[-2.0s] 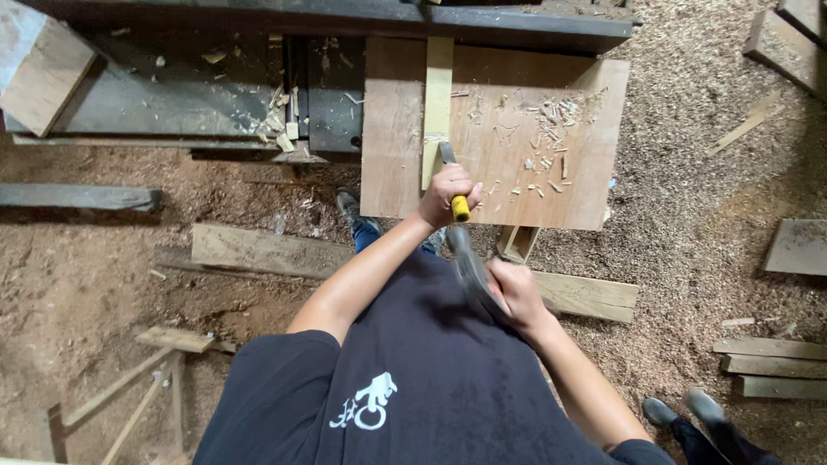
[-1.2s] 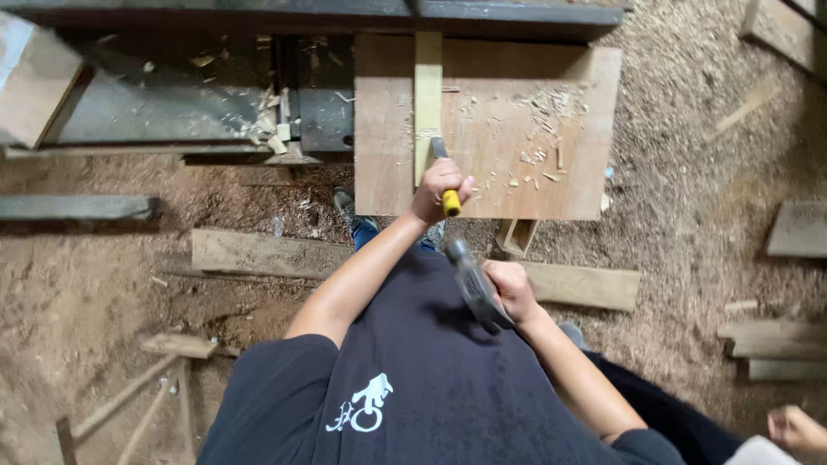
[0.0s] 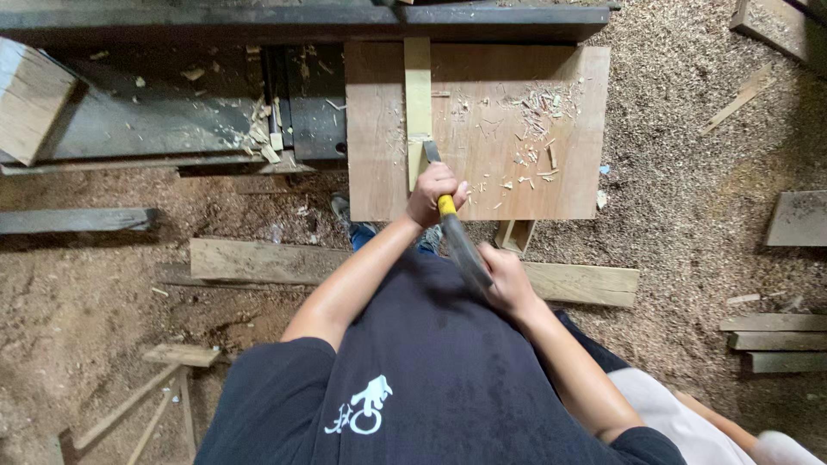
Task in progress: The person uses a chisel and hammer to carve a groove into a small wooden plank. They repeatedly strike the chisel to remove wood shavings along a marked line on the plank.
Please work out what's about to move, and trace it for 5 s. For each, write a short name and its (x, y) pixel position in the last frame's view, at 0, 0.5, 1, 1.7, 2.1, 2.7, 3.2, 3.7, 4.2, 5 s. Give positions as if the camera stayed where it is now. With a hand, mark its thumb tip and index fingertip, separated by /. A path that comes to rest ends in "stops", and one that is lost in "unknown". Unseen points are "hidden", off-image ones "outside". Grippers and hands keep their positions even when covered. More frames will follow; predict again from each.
claw hammer with wooden handle: (473, 262) (487, 275) (471, 260) (503, 245) (499, 258) (484, 292) (480, 258) (474, 265) (476, 267) (491, 258)
left hand: (467, 184)/(448, 194) (464, 184)/(446, 194) (464, 186)/(448, 195) (471, 204)/(455, 208) (470, 198)/(454, 205) (469, 193)/(451, 201) (466, 219)/(464, 216) (469, 192)/(453, 200) (471, 203)/(455, 210) (473, 211)/(460, 213)
right hand: (472, 264)/(483, 264) (475, 271)/(478, 267) (468, 260)/(470, 255) (496, 244)/(492, 238) (490, 256)/(483, 247) (474, 278)/(478, 274) (472, 257)/(476, 252) (476, 270)/(481, 267) (469, 271)/(472, 265) (481, 262)/(478, 257)

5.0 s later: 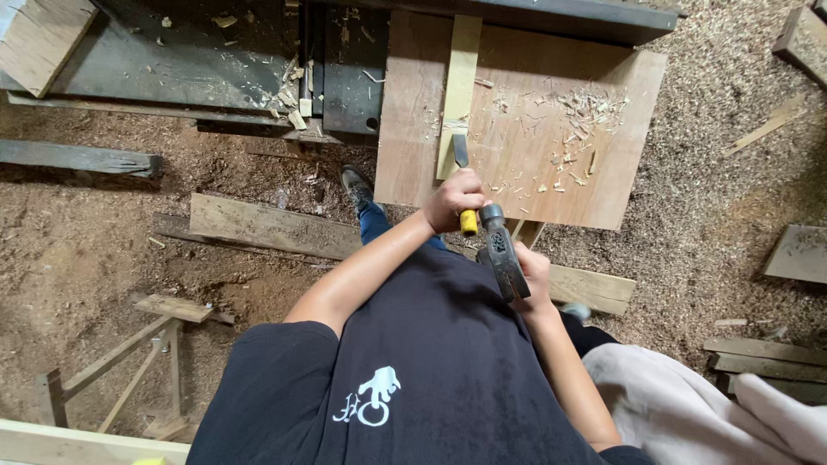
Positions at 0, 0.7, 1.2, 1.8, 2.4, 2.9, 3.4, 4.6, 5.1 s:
yellow-handled chisel: (464, 183) (465, 175) (468, 173) (463, 168) (454, 180) (456, 173) stops
claw hammer with wooden handle: (505, 257) (502, 262) (506, 259) (491, 260) (492, 255) (492, 271) (495, 278) (489, 264) (466, 258)
left hand: (492, 207)/(478, 208) (490, 192)/(472, 197) (496, 187)/(479, 193) (491, 180)/(477, 186) (480, 195)/(463, 202) (481, 187)/(464, 194) (482, 184)/(468, 190) (475, 183)/(458, 189) (475, 186)/(463, 191)
right hand: (494, 260)/(492, 254) (493, 268)/(492, 254) (496, 264)/(497, 256) (486, 265)/(497, 261) (486, 263)/(491, 261) (484, 274)/(488, 266) (484, 281)/(489, 272) (483, 268)/(488, 263) (470, 266)/(488, 263)

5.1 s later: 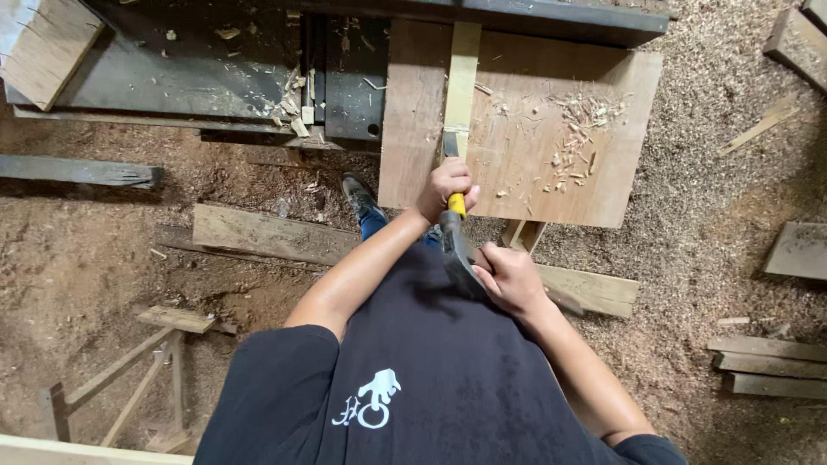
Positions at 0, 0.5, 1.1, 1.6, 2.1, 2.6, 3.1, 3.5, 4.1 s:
claw hammer with wooden handle: (469, 260) (491, 258) (475, 252) (486, 256) (493, 273) (483, 256) (475, 254) (485, 256) (490, 251)
right hand: (474, 268)/(491, 265) (485, 269)/(496, 265) (475, 262)/(491, 264) (481, 264)/(491, 263) (484, 278)/(489, 268) (490, 267)/(505, 268) (478, 263)/(495, 267) (479, 265)/(495, 266) (486, 259)/(496, 259)

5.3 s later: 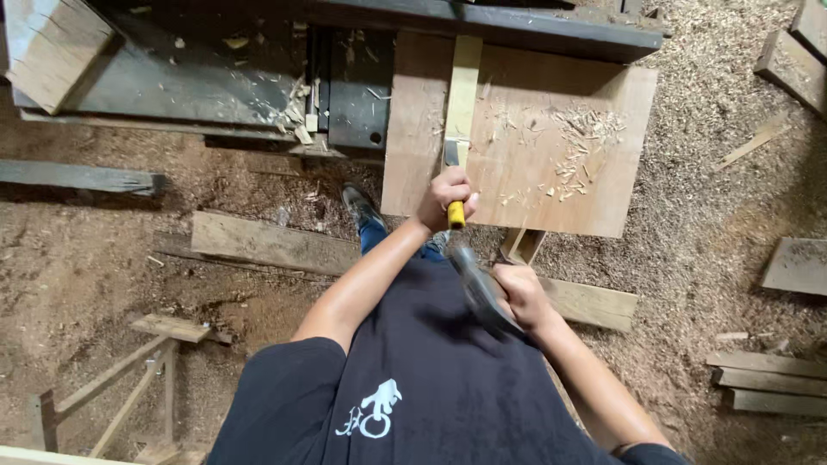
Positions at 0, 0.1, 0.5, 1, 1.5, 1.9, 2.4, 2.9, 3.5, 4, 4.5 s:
yellow-handled chisel: (454, 185) (450, 177) (451, 185) (450, 171) (440, 184) (469, 181) (468, 177) stops
claw hammer with wooden handle: (486, 292) (478, 259) (488, 260) (505, 247) (521, 230) (528, 234) (525, 240) (507, 249) (505, 255) (506, 261) (491, 248)
left hand: (475, 191)/(460, 200) (473, 194)/(460, 199) (474, 199)/(461, 204) (475, 190)/(465, 180) (470, 197)/(456, 188) (490, 212)/(482, 213) (489, 209)/(479, 206) (498, 197)/(482, 197) (495, 195)/(476, 202) stops
right hand: (485, 288)/(486, 277) (477, 272)/(495, 269) (486, 268)/(501, 270) (503, 261)/(502, 256) (515, 243)/(513, 238) (525, 246)/(521, 246) (513, 257)/(519, 252) (507, 260)/(513, 262) (502, 263)/(505, 262) (503, 270)/(503, 266) (490, 263)/(500, 258)

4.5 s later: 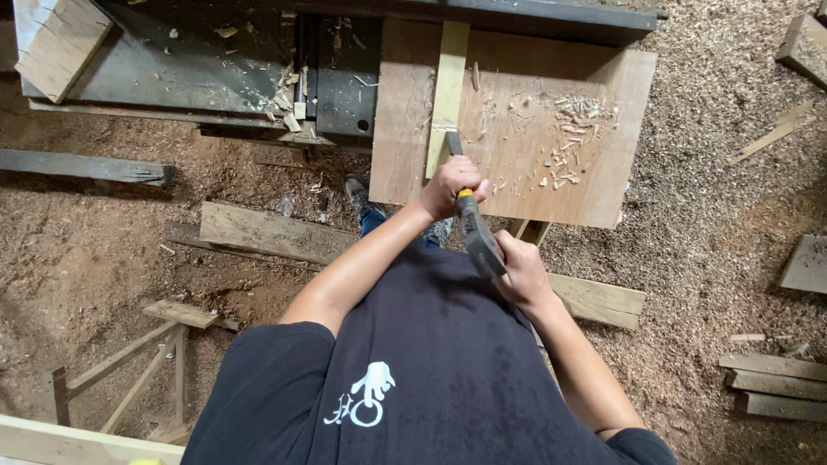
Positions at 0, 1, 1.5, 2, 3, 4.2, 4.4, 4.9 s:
claw hammer with wooden handle: (485, 242) (488, 253) (494, 269) (493, 269) (496, 234) (492, 236) (487, 239) (483, 253)
left hand: (487, 185)/(468, 192) (481, 178)/(464, 186) (481, 176)/(466, 183) (482, 182)/(466, 187) (485, 191)/(468, 190) (467, 195)/(469, 189) (467, 197)/(468, 191) (476, 186)/(461, 190)

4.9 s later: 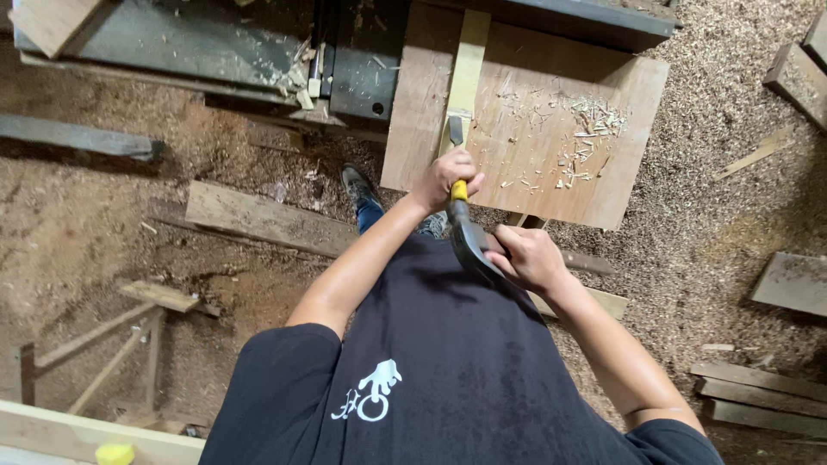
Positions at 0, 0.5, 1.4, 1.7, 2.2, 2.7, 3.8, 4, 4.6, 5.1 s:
claw hammer with wooden handle: (487, 245) (491, 238) (488, 232) (487, 228) (483, 224) (486, 227) (498, 236) (496, 252) (484, 247) (489, 231)
left hand: (483, 178)/(467, 182) (482, 181)/(466, 184) (477, 172)/(466, 176) (477, 174)/(465, 178) (475, 173)/(461, 179) (465, 157)/(456, 169) (483, 167)/(468, 172) (484, 163)/(467, 170) (482, 163)/(468, 169) (484, 170)/(470, 175)
right hand: (485, 256)/(505, 246) (479, 249)/(508, 238) (479, 245)/(503, 238) (481, 239)/(506, 230) (479, 238)/(504, 230) (486, 235)/(503, 231) (494, 241)/(510, 245) (495, 258)/(505, 252) (481, 252)/(499, 248) (487, 237)/(505, 245)

